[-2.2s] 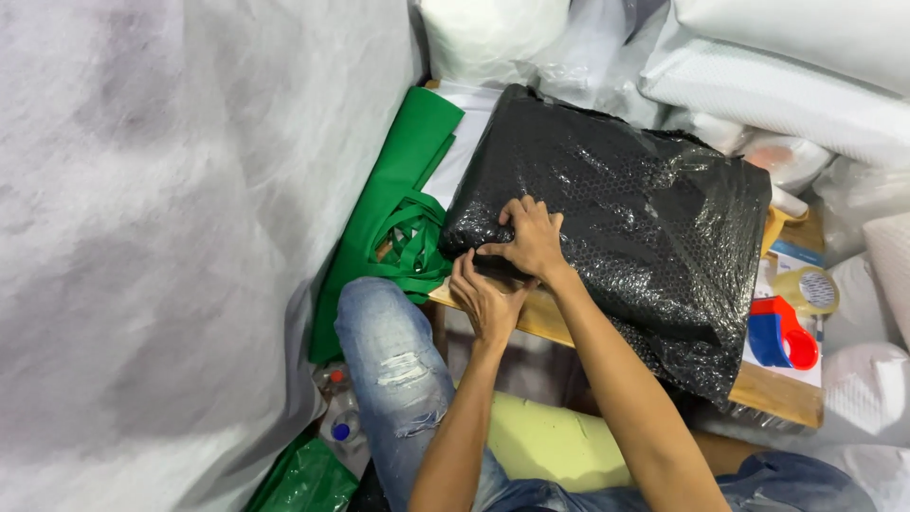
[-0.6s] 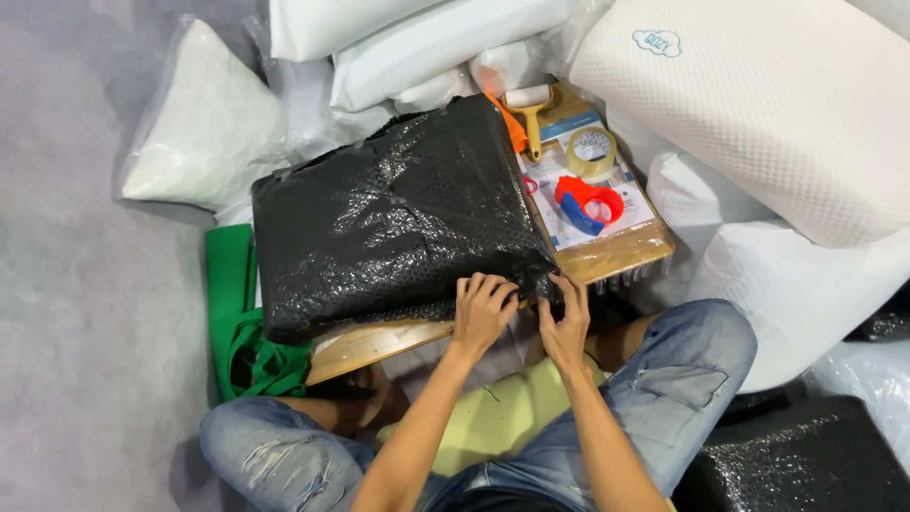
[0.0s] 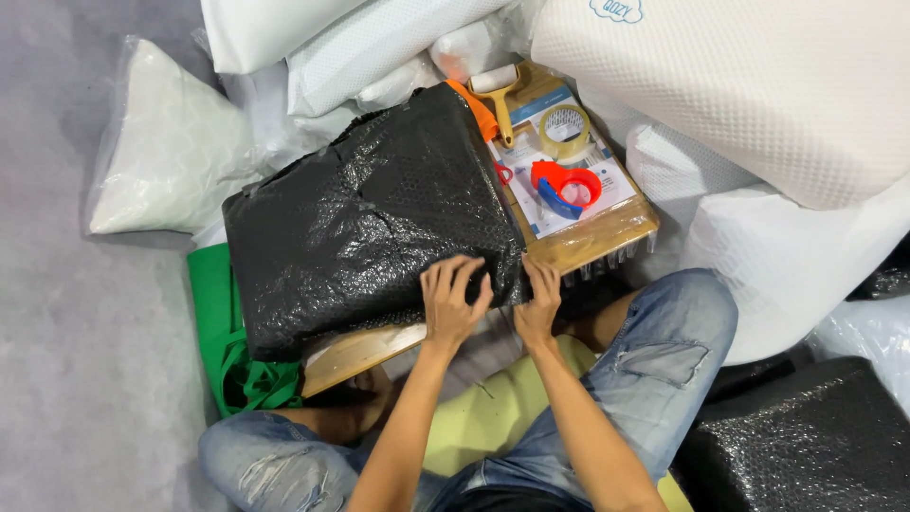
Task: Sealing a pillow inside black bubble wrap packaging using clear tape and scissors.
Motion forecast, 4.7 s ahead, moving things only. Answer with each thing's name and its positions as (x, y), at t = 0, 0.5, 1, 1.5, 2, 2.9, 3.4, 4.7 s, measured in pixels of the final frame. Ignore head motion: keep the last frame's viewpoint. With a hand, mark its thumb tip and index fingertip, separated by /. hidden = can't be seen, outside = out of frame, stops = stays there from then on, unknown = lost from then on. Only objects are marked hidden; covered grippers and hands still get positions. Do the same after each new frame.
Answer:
left hand: (485, 278)/(482, 263) (482, 283)/(481, 243) (474, 263)/(480, 232) (483, 253)/(476, 239) (501, 276)/(479, 269) (491, 302)/(482, 294) (502, 304)/(494, 317) (491, 306)/(485, 305)
right hand: (520, 275)/(520, 256) (520, 268)/(528, 260) (511, 270)/(511, 263) (503, 277)/(504, 262) (506, 295)/(496, 268) (499, 267)/(509, 253) (500, 265)/(507, 255) (509, 268)/(509, 264)

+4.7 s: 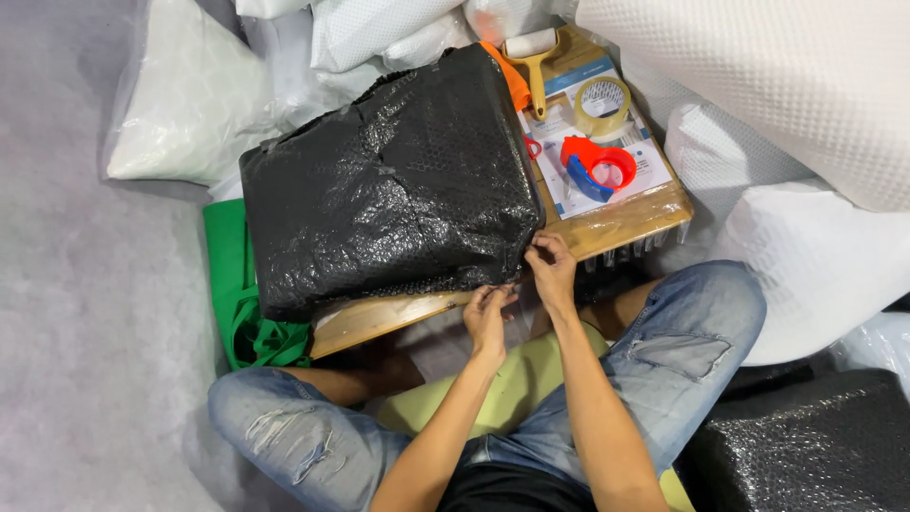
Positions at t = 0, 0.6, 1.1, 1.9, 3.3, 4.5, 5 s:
left hand: (507, 288)/(501, 285) (497, 287)/(488, 293) (508, 297)/(504, 290) (534, 303)/(528, 290) (530, 274)/(516, 281) (505, 272)/(504, 256) (526, 279)/(510, 265)

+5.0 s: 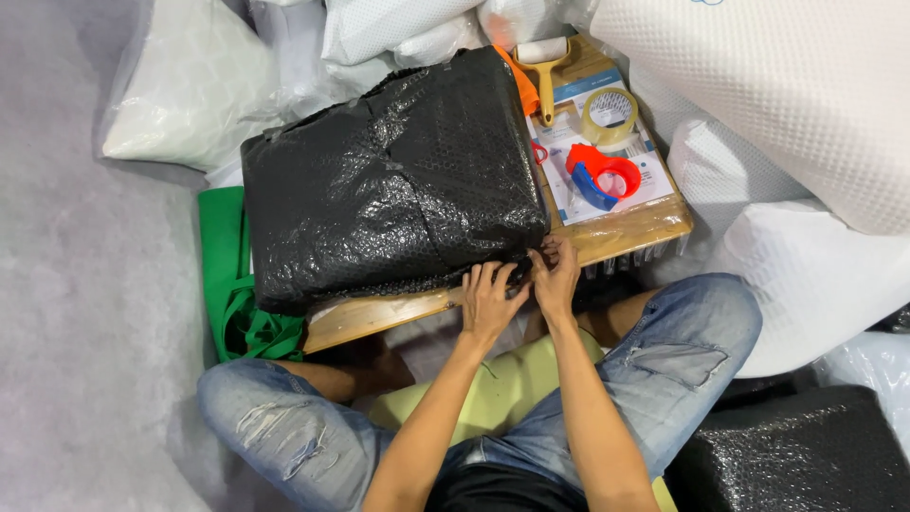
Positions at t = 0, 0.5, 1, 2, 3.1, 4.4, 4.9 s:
left hand: (528, 281)/(513, 267) (522, 289)/(524, 279) (530, 296)/(516, 309) (514, 295)/(497, 269) (523, 275)/(524, 279) (524, 271)/(506, 289) (523, 268)/(503, 274)
right hand: (531, 248)/(546, 239) (535, 252)/(537, 246) (537, 261)/(543, 263) (532, 253)/(542, 241) (535, 242)/(537, 242) (545, 240)/(542, 246) (528, 245)/(534, 250)

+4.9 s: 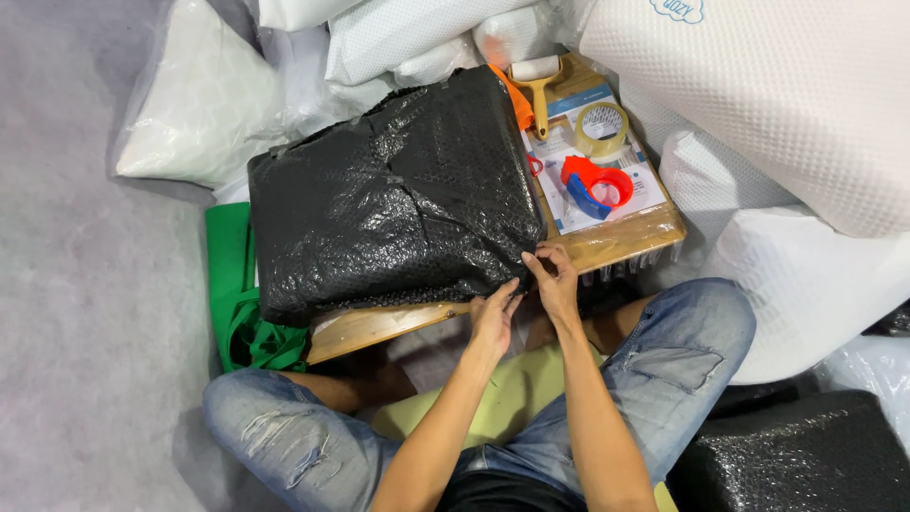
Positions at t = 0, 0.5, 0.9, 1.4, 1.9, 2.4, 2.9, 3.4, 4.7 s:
left hand: (520, 276)/(501, 282) (491, 273)/(494, 292) (491, 276)/(499, 286) (523, 290)/(522, 298) (521, 300)/(507, 291) (520, 304)/(517, 294) (515, 305)/(518, 284) (520, 285)/(525, 282) (511, 271)/(509, 253)
right hand: (525, 254)/(531, 259) (525, 254)/(528, 255) (523, 257)/(528, 254) (524, 259)/(531, 254) (521, 259)/(531, 252) (524, 258)/(535, 259) (525, 259)/(521, 253) (544, 273)/(522, 251) (526, 256)/(525, 256)

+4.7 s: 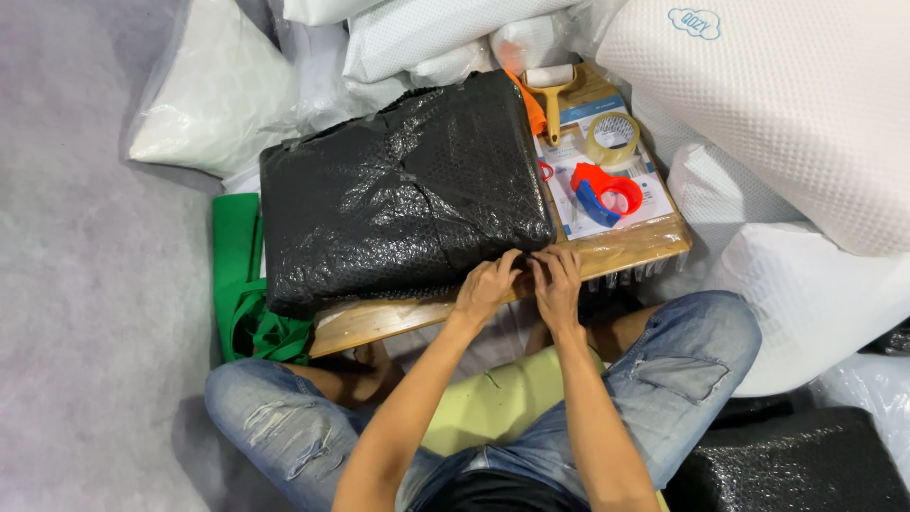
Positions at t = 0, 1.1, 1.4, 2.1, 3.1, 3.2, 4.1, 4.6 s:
left hand: (518, 271)/(517, 254) (517, 248)/(512, 246) (517, 248)/(515, 240) (475, 258)/(470, 259) (474, 255)/(465, 259) (475, 255)/(466, 254) (528, 291)/(521, 247) (526, 285)/(521, 243)
right hand: (535, 257)/(534, 256) (529, 257)/(536, 235) (527, 248)/(530, 243) (526, 243)/(532, 246) (523, 245)/(526, 249) (525, 244)/(528, 248) (530, 239)/(530, 242) (604, 300)/(615, 304)

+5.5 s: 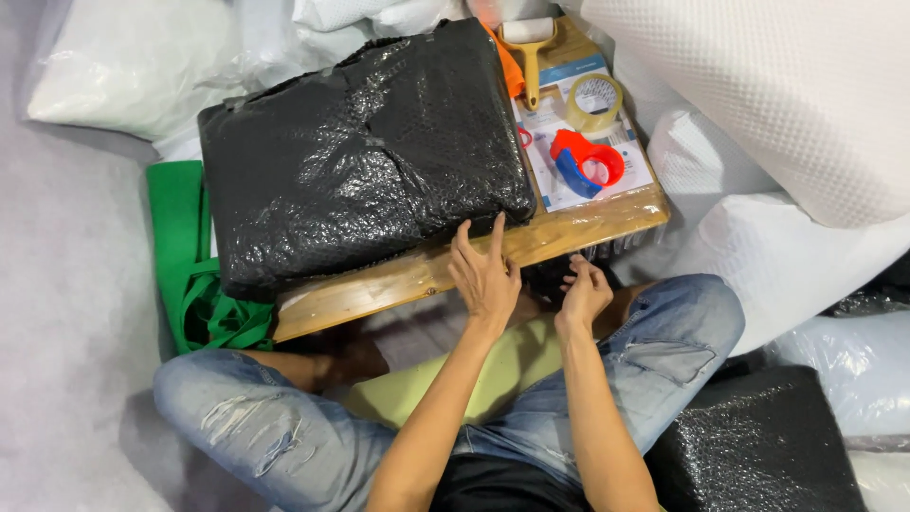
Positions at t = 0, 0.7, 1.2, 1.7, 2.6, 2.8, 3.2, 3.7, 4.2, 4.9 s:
strip of clear tape: (582, 256) hidden hidden hidden hidden hidden hidden hidden hidden (491, 214)
right hand: (574, 259)/(574, 264) (499, 216)/(493, 210) (495, 217)/(491, 208) (494, 216)/(487, 205) (493, 220)/(492, 205) (496, 217)/(493, 204) (499, 215)/(495, 202) (500, 209)/(497, 199) (501, 201)/(499, 203) (491, 212)/(498, 181)

